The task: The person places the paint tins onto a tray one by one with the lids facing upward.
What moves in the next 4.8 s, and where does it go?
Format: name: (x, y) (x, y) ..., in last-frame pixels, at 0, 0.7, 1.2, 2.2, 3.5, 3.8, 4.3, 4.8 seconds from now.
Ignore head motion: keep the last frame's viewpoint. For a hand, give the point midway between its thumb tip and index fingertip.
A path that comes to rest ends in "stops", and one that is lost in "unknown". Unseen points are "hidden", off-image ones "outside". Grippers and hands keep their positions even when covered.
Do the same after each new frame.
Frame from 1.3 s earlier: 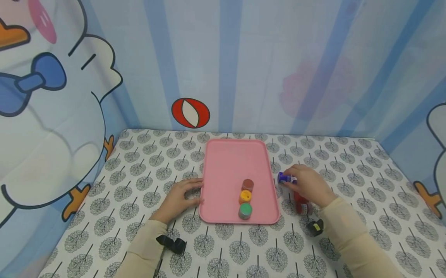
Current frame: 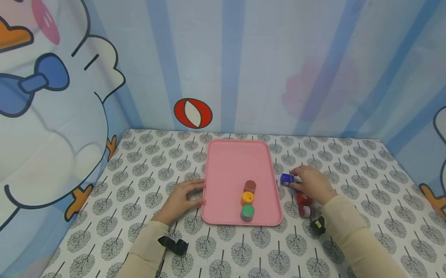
blue paint tin: (286, 179) (286, 179) (285, 179) (288, 178) (279, 175) (275, 176) (269, 177) (263, 177)
right hand: (285, 176) (283, 177) (283, 177) (282, 174) (273, 172) (270, 173) (263, 174) (258, 174)

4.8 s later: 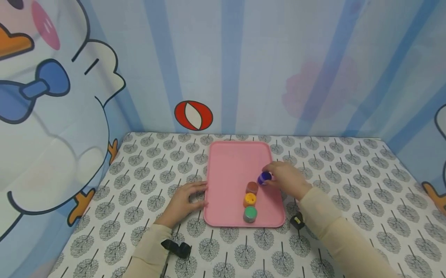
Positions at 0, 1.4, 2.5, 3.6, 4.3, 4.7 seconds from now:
blue paint tin: (265, 178) (256, 178) stops
right hand: (260, 175) (252, 175) (256, 175) (275, 181) (285, 181) (291, 178)

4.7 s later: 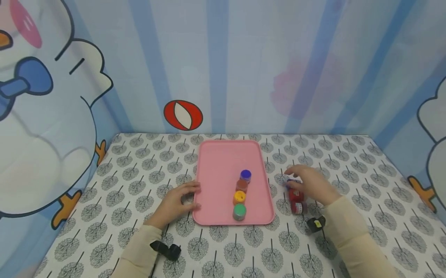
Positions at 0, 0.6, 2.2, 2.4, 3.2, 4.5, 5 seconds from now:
purple paint tin: (292, 183) (292, 183) (292, 182) (291, 181) (292, 180) (277, 180) (271, 181)
right hand: (281, 175) (287, 177) (289, 180) (288, 179) (285, 176) (270, 175) (263, 178)

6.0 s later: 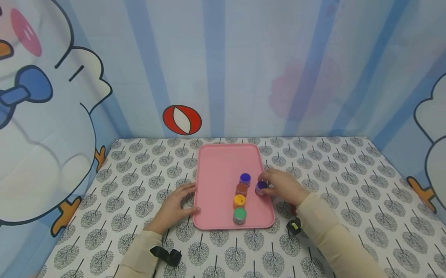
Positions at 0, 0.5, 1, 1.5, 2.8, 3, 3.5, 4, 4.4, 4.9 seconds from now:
right hand: (255, 185) (254, 185) (256, 183) (266, 180) (286, 187) (288, 188) (292, 193) (291, 194) (290, 194) (288, 189)

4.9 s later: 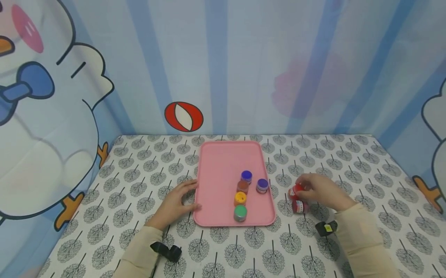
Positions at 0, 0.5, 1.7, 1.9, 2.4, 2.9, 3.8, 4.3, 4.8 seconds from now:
bright red paint tin: (296, 192) (293, 188) (274, 192) (270, 193) (266, 196) stops
right hand: (289, 187) (284, 183) (267, 188) (264, 189) (260, 192) (259, 193) (261, 192) (273, 190) (283, 193)

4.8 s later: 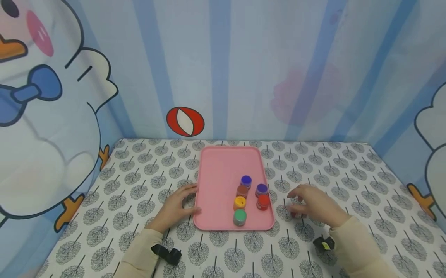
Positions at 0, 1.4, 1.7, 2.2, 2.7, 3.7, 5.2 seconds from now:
dark red paint tin: (298, 212) (298, 212) (298, 211) (297, 210) (296, 208) (286, 206) (265, 215)
right hand: (282, 198) (295, 208) (294, 208) (293, 208) (290, 205) (278, 202) (259, 209)

